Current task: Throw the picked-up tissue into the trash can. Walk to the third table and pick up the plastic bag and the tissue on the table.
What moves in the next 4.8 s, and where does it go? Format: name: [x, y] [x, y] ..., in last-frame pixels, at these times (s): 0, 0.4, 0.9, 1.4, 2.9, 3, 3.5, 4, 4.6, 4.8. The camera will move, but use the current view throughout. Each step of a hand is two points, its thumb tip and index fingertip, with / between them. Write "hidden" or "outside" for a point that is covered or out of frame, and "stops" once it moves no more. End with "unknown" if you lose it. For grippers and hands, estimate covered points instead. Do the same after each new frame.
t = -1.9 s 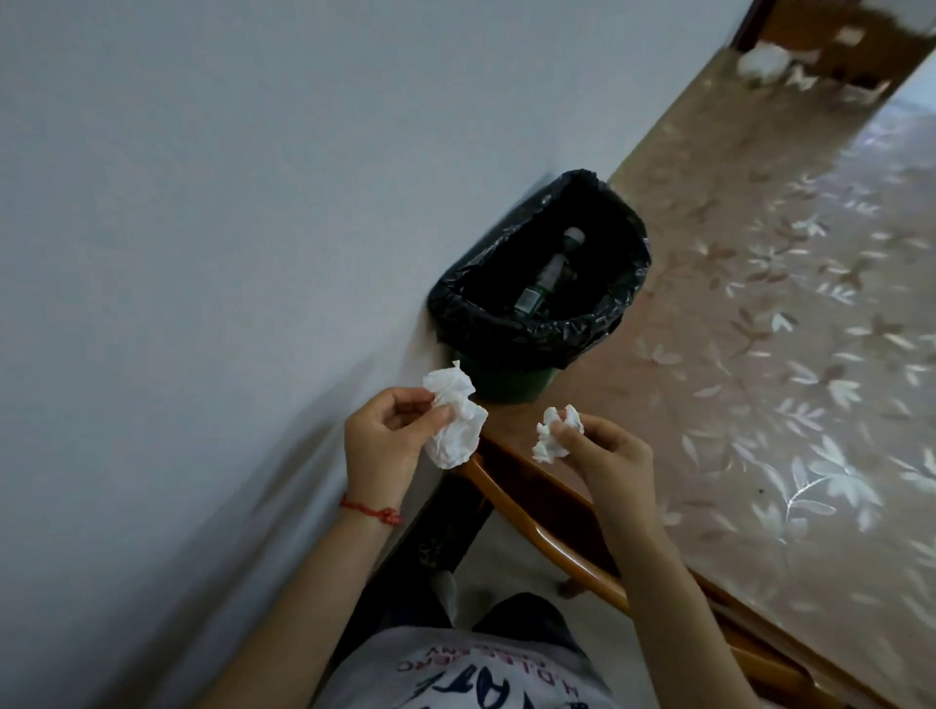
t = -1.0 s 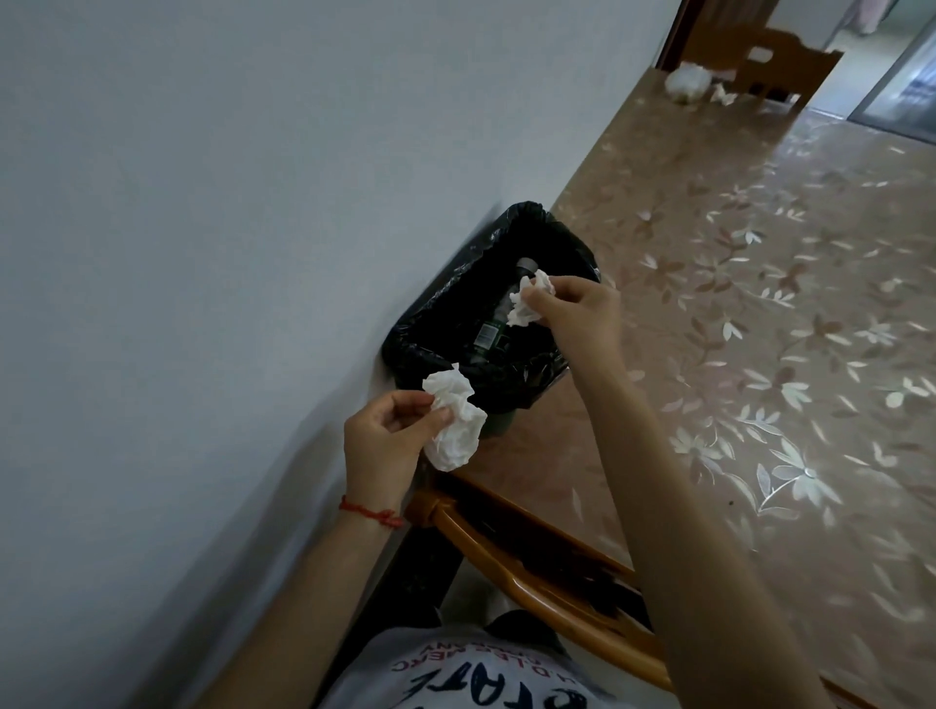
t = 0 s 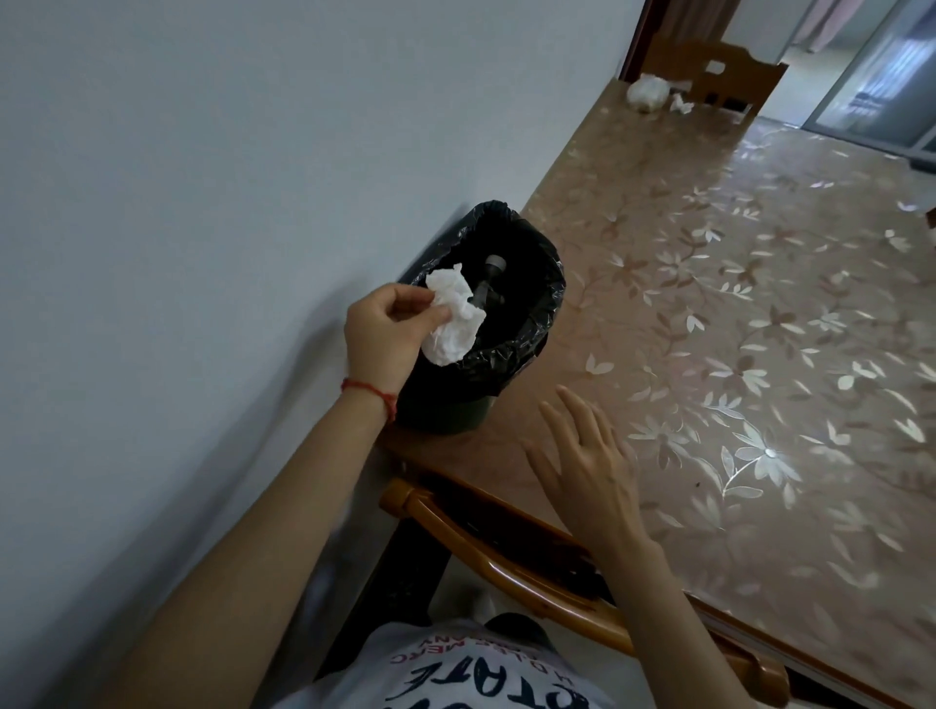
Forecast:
left hand: [449, 305]/[439, 295] [455, 286]/[448, 286] [496, 432]/[485, 395] [545, 492]/[532, 452] outside outside outside outside outside outside
right hand: [530, 439]/[548, 410] [526, 450]/[542, 421] [533, 471]/[552, 440] [607, 539]/[632, 516] outside outside outside outside outside outside

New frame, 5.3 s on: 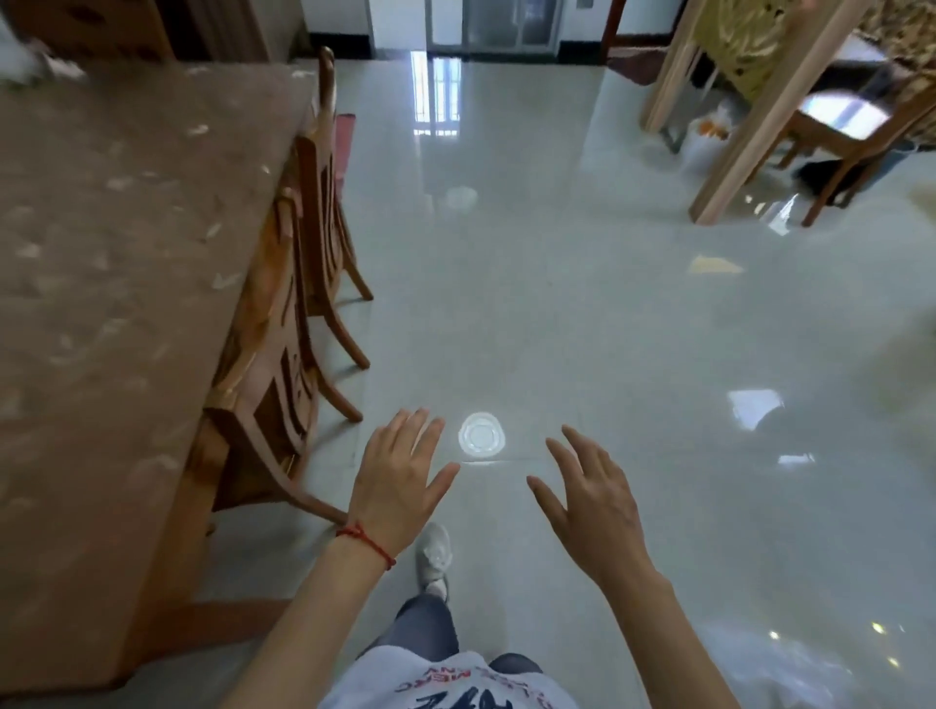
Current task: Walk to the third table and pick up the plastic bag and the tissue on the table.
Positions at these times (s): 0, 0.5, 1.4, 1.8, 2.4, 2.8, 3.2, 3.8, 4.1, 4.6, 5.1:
left hand: [456, 443]/[433, 441] [443, 257]/[425, 269] [456, 88]/[441, 114] [429, 53]/[416, 66] [402, 6]/[391, 15] outside/[350, 2] outside outside outside outside outside
right hand: [535, 467]/[550, 450] [507, 280]/[522, 278] [501, 98]/[509, 104] [468, 48]/[477, 59] outside/[439, 2] outside outside outside outside outside outside

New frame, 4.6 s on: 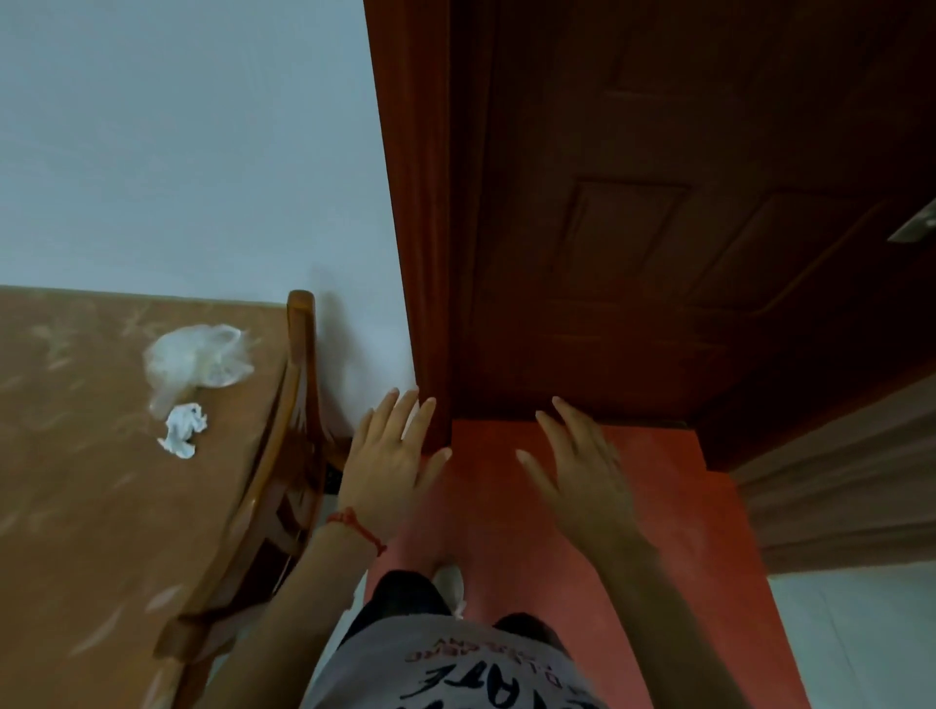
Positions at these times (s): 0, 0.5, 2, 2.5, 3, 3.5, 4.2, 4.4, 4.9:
ragged crumpled white tissue: [183, 430] [183, 430] [183, 430] [187, 421] [192, 413] [171, 432] [167, 446] [147, 444] [86, 486]
translucent plastic bag: [197, 360] [197, 360] [197, 360] [197, 360] [197, 360] [193, 358] [204, 369] [193, 371] [136, 409]
left hand: [449, 432]/[424, 416] [393, 327]/[369, 333] [176, 413]/[127, 441] [176, 424]/[163, 445] [182, 431]/[180, 434] [168, 455]/[165, 457] [168, 469]/[159, 467] [149, 466]/[140, 460] [94, 512]/[85, 513]
right hand: [520, 446]/[538, 414] [454, 327]/[464, 313] [200, 312]/[183, 295] [190, 306]/[173, 292] [185, 307]/[175, 299] [179, 353]/[152, 330] [184, 356]/[177, 343] [168, 354]/[161, 341] [108, 396]/[97, 385]

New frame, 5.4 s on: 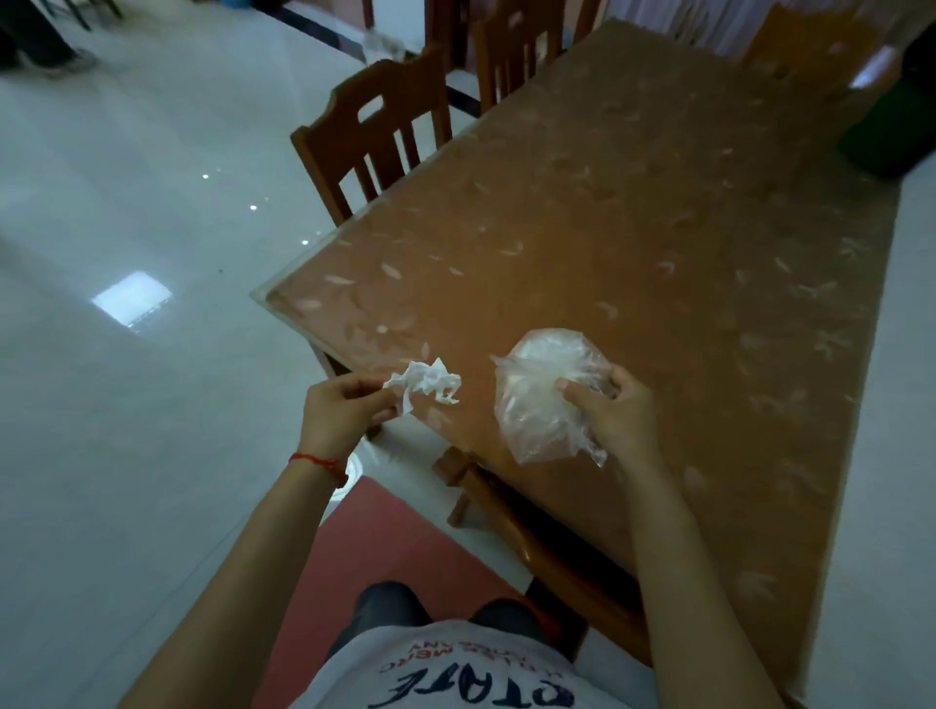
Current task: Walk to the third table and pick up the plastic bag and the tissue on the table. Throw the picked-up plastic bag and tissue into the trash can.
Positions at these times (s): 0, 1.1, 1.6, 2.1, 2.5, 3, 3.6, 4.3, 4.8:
ragged crumpled white tissue: [424, 382] outside outside outside outside outside [49, 32] outside outside
translucent plastic bag: [550, 395] [121, 353] [75, 272] outside outside [29, 86] [117, 78] [279, 30] outside
left hand: [403, 393]/[402, 381] outside outside outside outside outside [39, 34]/[39, 29] outside outside
right hand: [557, 379]/[576, 365] [97, 335]/[92, 312] [42, 247]/[57, 236] outside outside [17, 64]/[26, 59] [108, 53]/[124, 55] [276, 8]/[289, 11] outside

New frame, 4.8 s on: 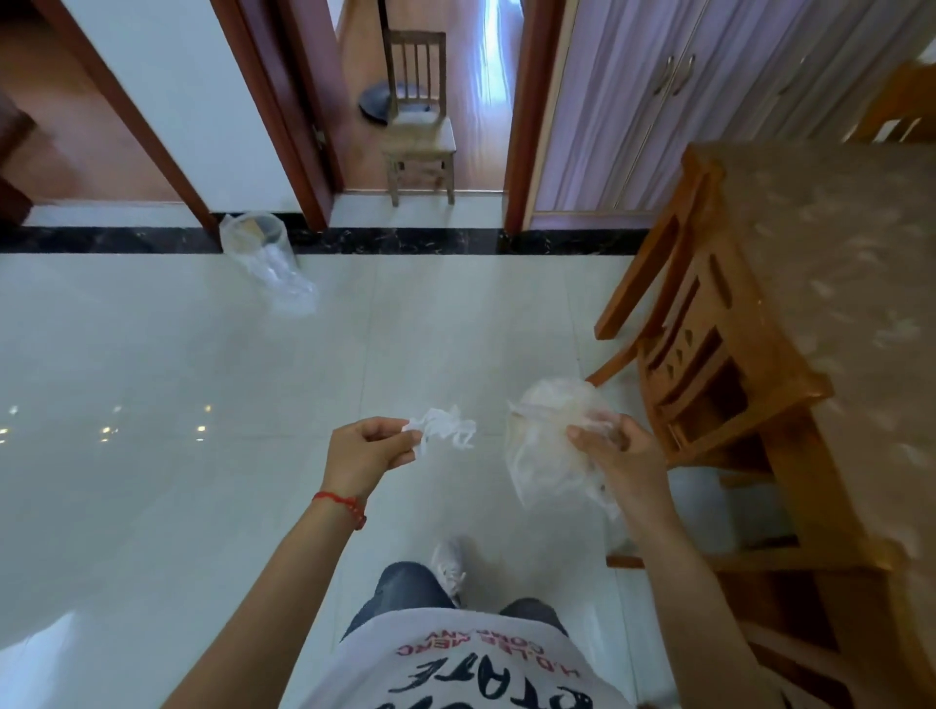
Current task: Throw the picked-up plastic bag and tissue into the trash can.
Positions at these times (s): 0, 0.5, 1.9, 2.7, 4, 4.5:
ragged crumpled white tissue: [442, 428] [465, 237] [536, 17] [632, 2] [835, 3] outside
translucent plastic bag: [557, 441] [553, 265] [580, 59] [651, 48] [844, 32] outside
left hand: [419, 431]/[417, 425] [449, 241]/[449, 233] [526, 18]/[525, 12] outside [826, 1]/outside outside
right hand: [570, 426]/[583, 411] [561, 240]/[573, 236] [586, 35]/[594, 37] [664, 24]/[670, 36] [862, 14]/[864, 24] outside

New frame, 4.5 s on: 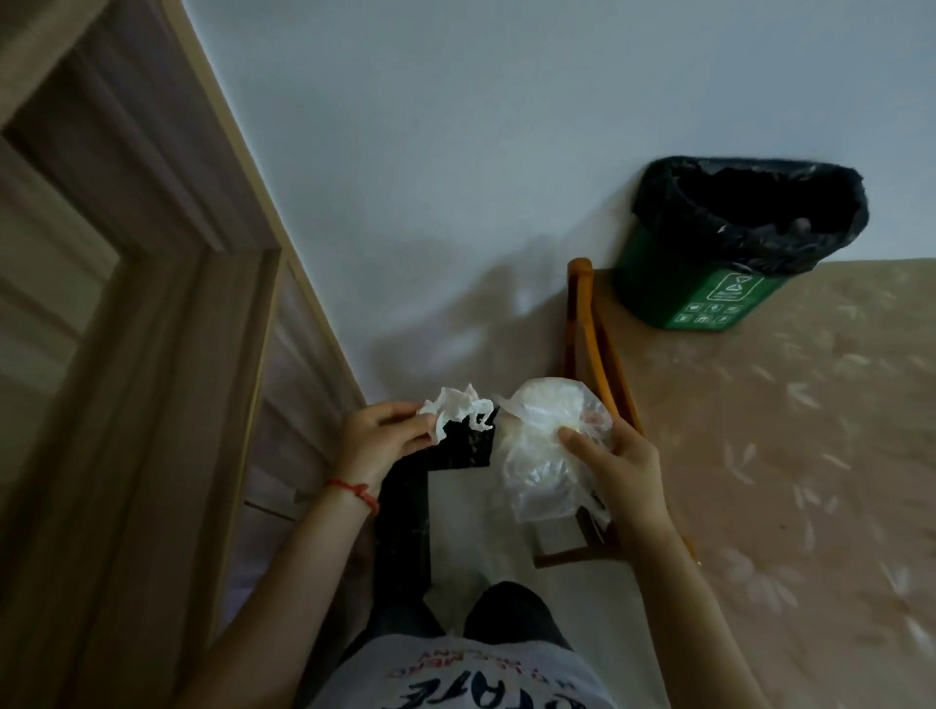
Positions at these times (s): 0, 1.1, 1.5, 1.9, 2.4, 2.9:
ragged crumpled white tissue: [458, 409] [603, 228] [642, 219] [647, 227] [650, 221] [663, 208]
translucent plastic bag: [550, 447] [661, 270] [680, 271] [740, 249] [777, 180] [752, 203]
left hand: [432, 417]/[435, 409] [582, 225]/[586, 217] [625, 215]/[632, 206] [634, 219]/[639, 215] [636, 214]/[641, 210] [646, 202]/[651, 194]
right hand: [559, 430]/[569, 428] [684, 255]/[690, 257] [701, 263]/[714, 264] [760, 246]/[776, 240] [798, 163]/[799, 192] [747, 233]/[790, 235]

